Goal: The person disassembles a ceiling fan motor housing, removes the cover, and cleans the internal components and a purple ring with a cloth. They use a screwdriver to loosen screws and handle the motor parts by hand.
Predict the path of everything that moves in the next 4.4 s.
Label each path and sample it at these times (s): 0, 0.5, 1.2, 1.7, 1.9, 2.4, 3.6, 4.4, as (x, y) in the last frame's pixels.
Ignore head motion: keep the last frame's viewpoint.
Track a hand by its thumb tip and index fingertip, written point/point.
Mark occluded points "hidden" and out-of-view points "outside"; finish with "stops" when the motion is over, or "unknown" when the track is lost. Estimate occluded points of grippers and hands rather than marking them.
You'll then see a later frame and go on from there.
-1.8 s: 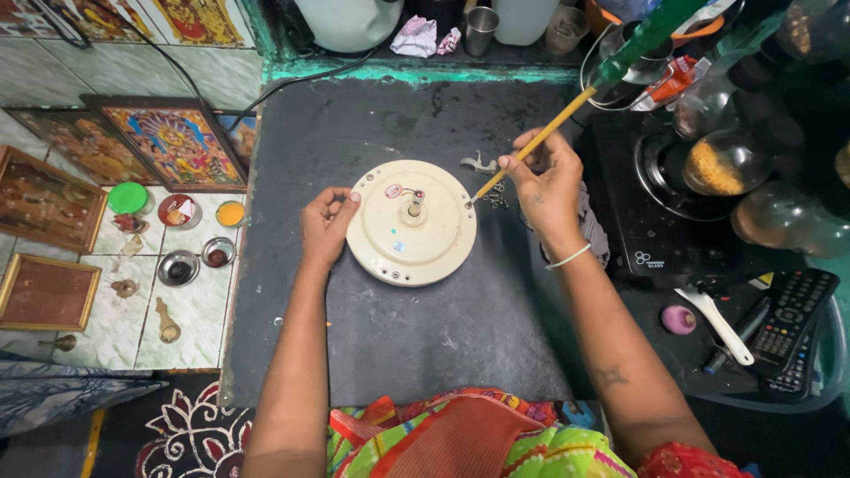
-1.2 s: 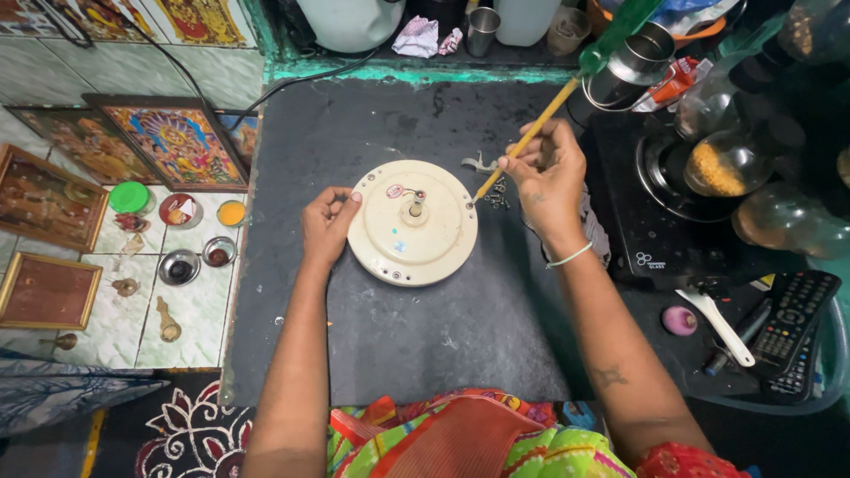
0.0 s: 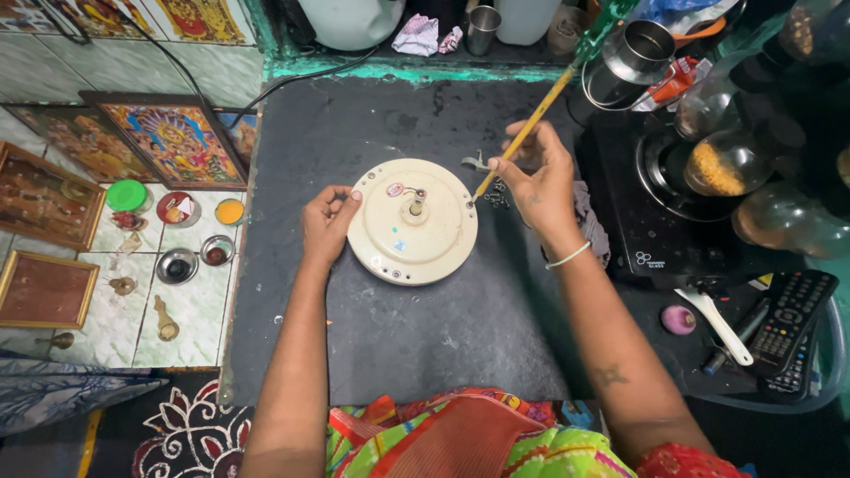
long yellow screwdriver with green handle: (558, 88) (557, 87) (567, 98) (588, 135) (562, 169) (546, 180) (540, 181) (562, 176)
left hand: (357, 195)/(356, 195) (358, 194)/(357, 194) (357, 194)/(357, 195) (384, 200)/(363, 173) (483, 231)/(482, 207) (480, 216)/(470, 215) (483, 203)/(487, 186) (404, 245)/(337, 201)
right hand: (493, 165)/(509, 136) (495, 163)/(509, 136) (502, 167)/(506, 145) (553, 196)/(561, 189) (542, 218)/(547, 212) (542, 222)/(548, 216) (539, 224)/(546, 214) (557, 208)/(554, 212)

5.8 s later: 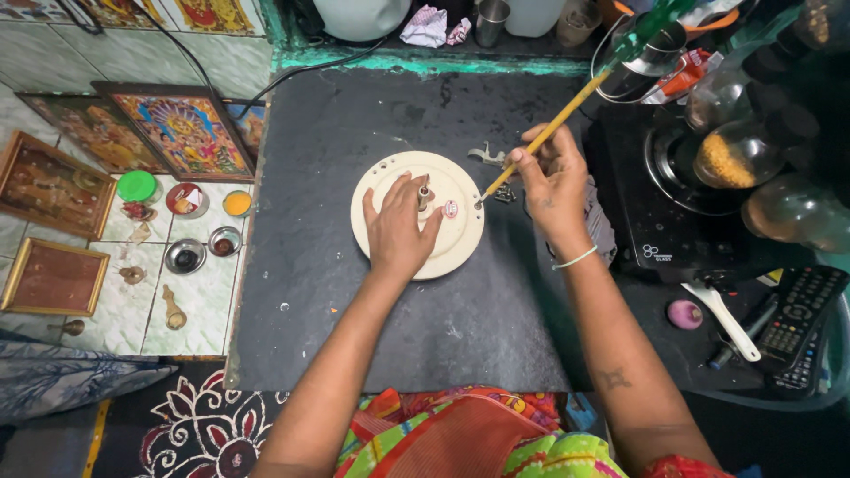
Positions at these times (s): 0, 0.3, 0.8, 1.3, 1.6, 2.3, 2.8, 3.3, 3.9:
long yellow screwdriver with green handle: (584, 94) (577, 91) (571, 85) (579, 89) (570, 89) (566, 85) (575, 92) stops
right hand: (515, 151)/(526, 139) (510, 153)/(519, 141) (518, 154)/(525, 130) (521, 156)/(531, 129) (505, 154)/(519, 134) (514, 159)/(515, 135) (520, 158)/(526, 131) (518, 163)/(523, 136) (501, 171)/(515, 141)

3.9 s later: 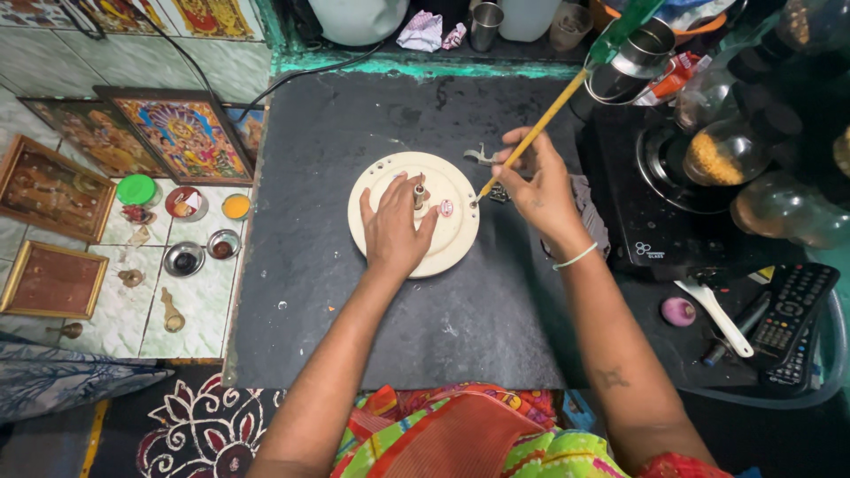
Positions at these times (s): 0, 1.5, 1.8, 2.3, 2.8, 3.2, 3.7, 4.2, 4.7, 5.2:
cream ceiling fan motor housing: (413, 214) (414, 214) (420, 213) (420, 213) (420, 213) (420, 213) (420, 213) (420, 213) (418, 212) (390, 229)
long yellow screwdriver with green handle: (570, 90) (592, 97) (575, 142) (555, 196) (559, 195) (559, 197) (535, 194) stops
small metal screw: (473, 203) (500, 203) hidden hidden hidden hidden hidden hidden hidden hidden
left hand: (435, 211)/(421, 181) (437, 212)/(419, 178) (449, 201)/(423, 150) (476, 182)/(477, 177) (480, 185)/(480, 183) (479, 180)/(482, 184) (485, 166)/(489, 159) (492, 209)/(492, 191) (430, 214)/(416, 194) (399, 218)/(394, 212)
right hand: (496, 171)/(509, 142) (526, 171)/(538, 133) (553, 217)/(564, 192) (553, 238)/(562, 221) (557, 225)/(566, 219) (558, 225)/(566, 221) (564, 221)/(586, 204) (509, 206)/(506, 196) (511, 191)/(512, 182) (504, 208)/(502, 199)

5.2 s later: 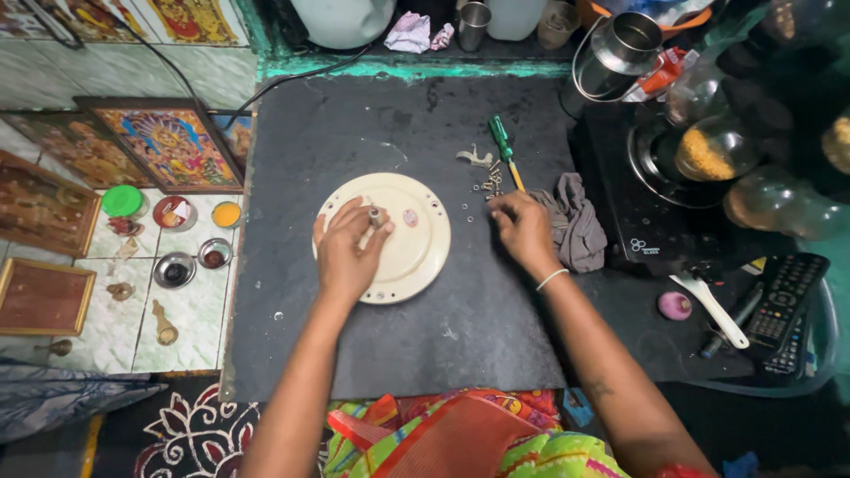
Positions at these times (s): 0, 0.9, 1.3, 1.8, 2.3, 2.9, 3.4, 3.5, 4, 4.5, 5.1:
cream ceiling fan motor housing: (382, 238) (373, 243) (403, 241) (417, 236) (420, 237) (413, 240) (425, 237) (430, 240) (434, 239) stops
grey cloth: (578, 223) (578, 223) (569, 221) (452, 211) (386, 165) (442, 288) (424, 215) (422, 204) (389, 170) (435, 242) (392, 269)
left hand: (390, 227)/(386, 221) (385, 231)/(381, 227) (417, 233)/(412, 225) (430, 230)/(425, 216) (433, 229)/(425, 220) (424, 232)/(416, 218) (387, 185)/(392, 177) (392, 191)/(400, 181) (392, 191)/(401, 179) (384, 198)/(386, 178) (387, 195)/(393, 182)
right hand: (495, 212)/(494, 203) (499, 226)/(498, 217) (561, 231)/(561, 212) (453, 260)/(449, 227) (408, 177)/(399, 164) (489, 326)/(462, 311) (442, 258)/(441, 213) (451, 248)/(443, 208) (425, 196)/(403, 172) (433, 302)/(418, 263) (411, 320)/(392, 293)

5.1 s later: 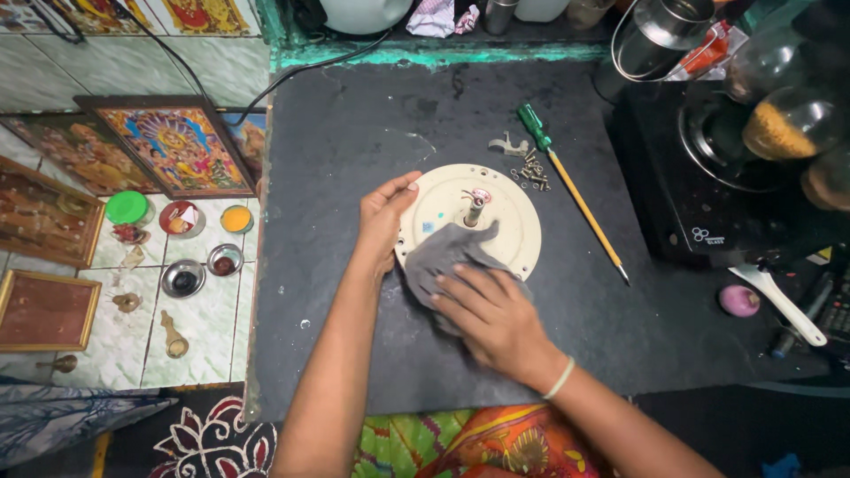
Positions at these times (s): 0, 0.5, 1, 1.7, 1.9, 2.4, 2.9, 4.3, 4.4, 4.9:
grey cloth: (452, 268) (564, 234) (515, 187) (532, 270) (508, 189) (452, 270) (418, 203) (461, 168) (483, 170) (505, 277)
left hand: (416, 188)/(421, 175) (416, 187)/(421, 174) (414, 188)/(416, 173) (410, 191)/(411, 186) (415, 190)/(416, 181) (409, 195)/(419, 178) (368, 186)/(419, 182) (419, 192)/(417, 172) stops
right hand: (457, 323)/(436, 294) (592, 226)/(592, 205) (519, 212)/(518, 189) (548, 243)/(546, 223) (510, 198)/(518, 167) (426, 322)/(427, 275) (398, 246)/(394, 209) (463, 183)/(464, 171) (484, 195)/(482, 173) (514, 303)/(514, 279)

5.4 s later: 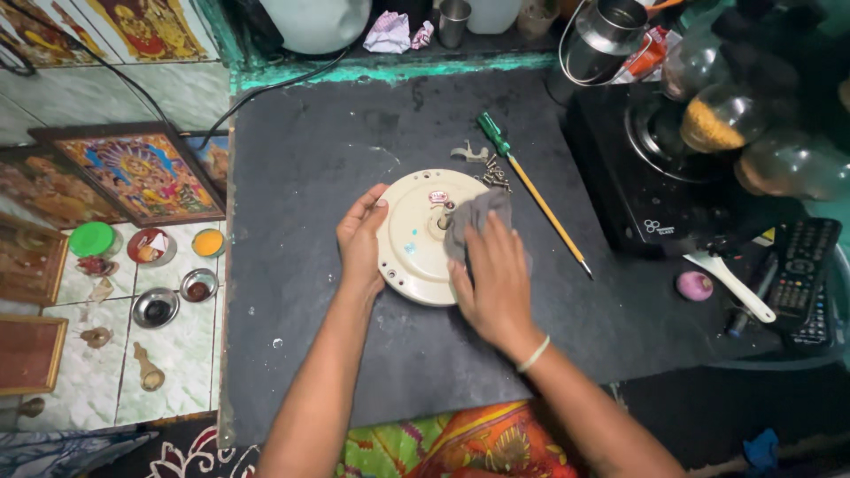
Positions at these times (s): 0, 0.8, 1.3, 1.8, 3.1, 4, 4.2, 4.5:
cream ceiling fan motor housing: (441, 238) (441, 237) (448, 233) (424, 178) (435, 212) (429, 213) stops
grey cloth: (481, 226) (558, 181) (575, 204) stops
left hand: (383, 202)/(386, 188) (377, 195)/(387, 188) (393, 199)/(399, 213) (336, 182)/(354, 156) (350, 189)/(375, 183) (333, 196)/(357, 169) stops
right hand: (455, 264)/(466, 227) (548, 194)/(561, 168) (509, 217)/(495, 236) (494, 149)/(478, 127) (492, 167)/(471, 174) (483, 172)/(459, 154) (493, 168)/(463, 151) (494, 166)/(457, 162)

